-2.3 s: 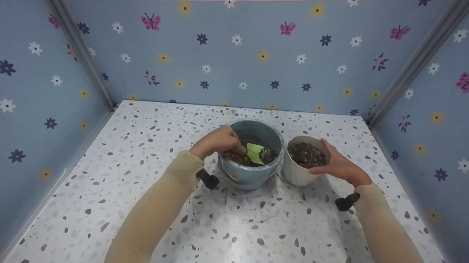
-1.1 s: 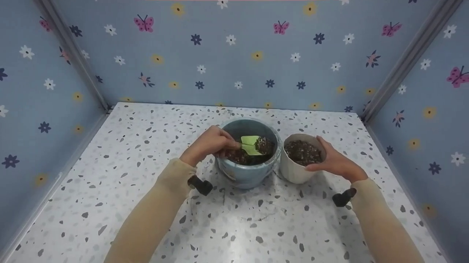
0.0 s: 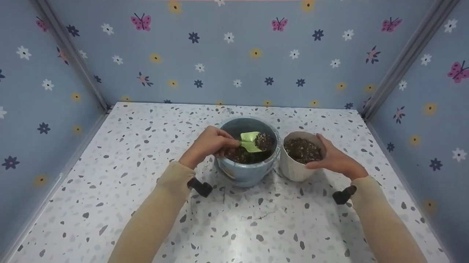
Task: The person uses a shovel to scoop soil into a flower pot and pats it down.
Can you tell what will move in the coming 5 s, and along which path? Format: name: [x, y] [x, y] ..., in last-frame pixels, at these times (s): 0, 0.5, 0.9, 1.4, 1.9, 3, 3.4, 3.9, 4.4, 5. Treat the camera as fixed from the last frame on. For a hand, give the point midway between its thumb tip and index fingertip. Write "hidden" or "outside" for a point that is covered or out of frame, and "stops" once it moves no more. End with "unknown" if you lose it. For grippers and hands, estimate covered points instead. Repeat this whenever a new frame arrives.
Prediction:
small green shovel with wooden handle: [244, 142] [244, 142] [243, 140] [245, 134] [257, 131] [286, 137] [292, 137] [291, 137] [287, 133] [270, 125]
left hand: [234, 141] [233, 140] [232, 138] [234, 133] [248, 129] [274, 135] [279, 135] [281, 132] [274, 130] [255, 124]

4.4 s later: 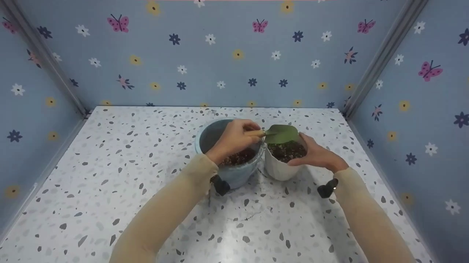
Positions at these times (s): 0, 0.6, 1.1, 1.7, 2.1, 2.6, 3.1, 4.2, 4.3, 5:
small green shovel with wooden handle: [269, 134] [252, 126] [228, 128] [233, 136] [240, 144] [237, 149] [223, 147] [230, 153] [229, 153] [225, 147]
left hand: [256, 131] [238, 126] [214, 126] [216, 130] [225, 139] [226, 141] [210, 142] [216, 151] [214, 150] [214, 143]

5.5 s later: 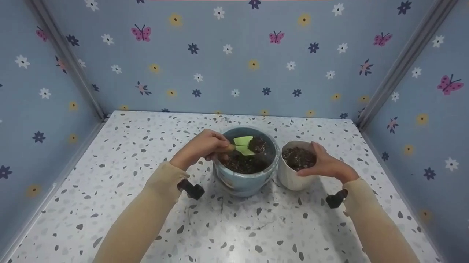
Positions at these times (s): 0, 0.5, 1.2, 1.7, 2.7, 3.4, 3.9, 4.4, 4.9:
small green shovel with wooden handle: [237, 146] [249, 138] [275, 137] [279, 139] [296, 149] [301, 150] [298, 147] [300, 147] [308, 155]
left hand: [228, 143] [237, 135] [265, 136] [266, 136] [284, 146] [289, 150] [285, 147] [288, 149] [296, 156]

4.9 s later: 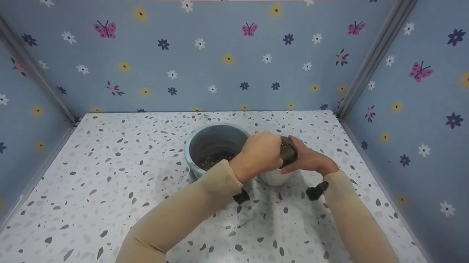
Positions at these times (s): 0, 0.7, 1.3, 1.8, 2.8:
small green shovel with wooden handle: [283, 150] [279, 142] [281, 146] [275, 149] [219, 146]
left hand: [270, 152] [265, 143] [269, 146] [265, 145] [208, 139]

